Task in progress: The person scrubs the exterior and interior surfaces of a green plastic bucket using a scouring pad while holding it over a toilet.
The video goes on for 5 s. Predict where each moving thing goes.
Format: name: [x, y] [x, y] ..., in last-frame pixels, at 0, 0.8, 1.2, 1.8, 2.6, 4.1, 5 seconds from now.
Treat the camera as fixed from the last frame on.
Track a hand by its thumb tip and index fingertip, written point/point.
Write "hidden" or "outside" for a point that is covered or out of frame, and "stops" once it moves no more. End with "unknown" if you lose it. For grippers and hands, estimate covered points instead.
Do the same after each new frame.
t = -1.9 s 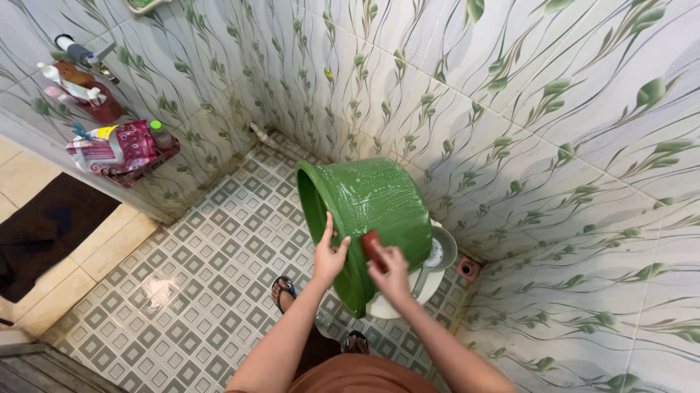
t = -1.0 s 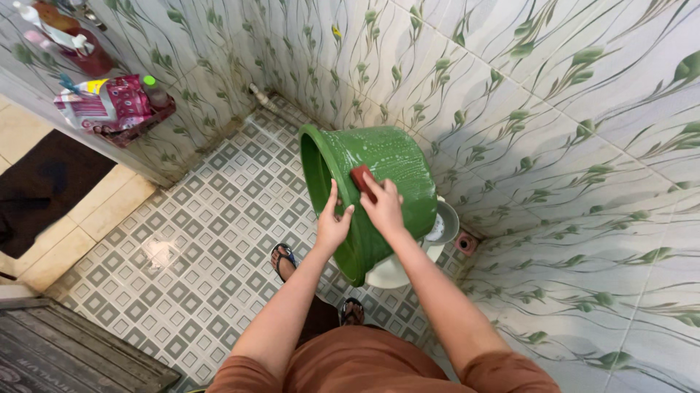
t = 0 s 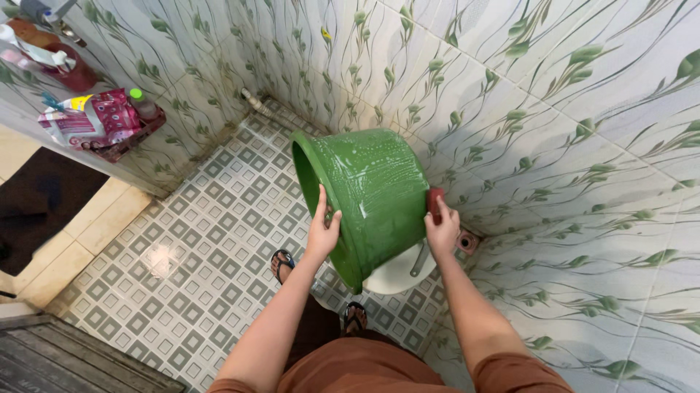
red scouring pad: [435, 203] [427, 196] [358, 201] [344, 189] [342, 168] [394, 194] [426, 206]
left hand: [340, 214]/[319, 185] [347, 214]/[316, 184] [344, 218]/[313, 187] [349, 225]/[317, 193] [350, 227]/[319, 196] [341, 222]/[318, 191] [346, 204]/[321, 174]
right hand: [429, 215]/[439, 196] [415, 208]/[426, 188] [363, 222]/[357, 199] [346, 209]/[345, 185] [347, 185]/[345, 163] [392, 209]/[395, 186] [417, 216]/[430, 196]

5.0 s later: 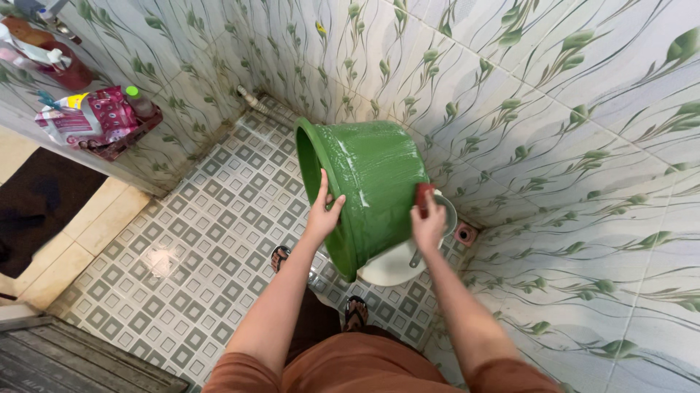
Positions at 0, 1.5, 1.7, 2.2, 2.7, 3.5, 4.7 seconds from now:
red scouring pad: [423, 199] [433, 186] [426, 187] [425, 181] [376, 191] [369, 196] [350, 195]
left hand: [344, 196]/[320, 167] [352, 189]/[334, 169] [353, 190]/[325, 162] [348, 198]/[327, 169] [345, 197]/[323, 168] [343, 198]/[323, 169] [349, 197]/[329, 174]
right hand: [415, 209]/[427, 189] [427, 198]/[439, 181] [417, 196]/[430, 180] [421, 192]/[430, 175] [375, 208]/[377, 184] [370, 211]/[372, 188] [443, 219]/[447, 214]

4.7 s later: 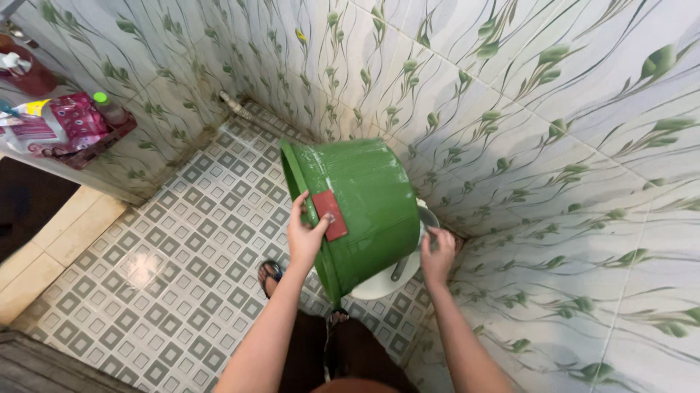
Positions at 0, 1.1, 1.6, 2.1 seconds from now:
gray plastic water dipper: [427, 226] [429, 220] [470, 189] [437, 172]
right hand: [426, 235]/[429, 230] [414, 240]/[412, 245] [457, 224]/[457, 231] [440, 225]/[444, 228]

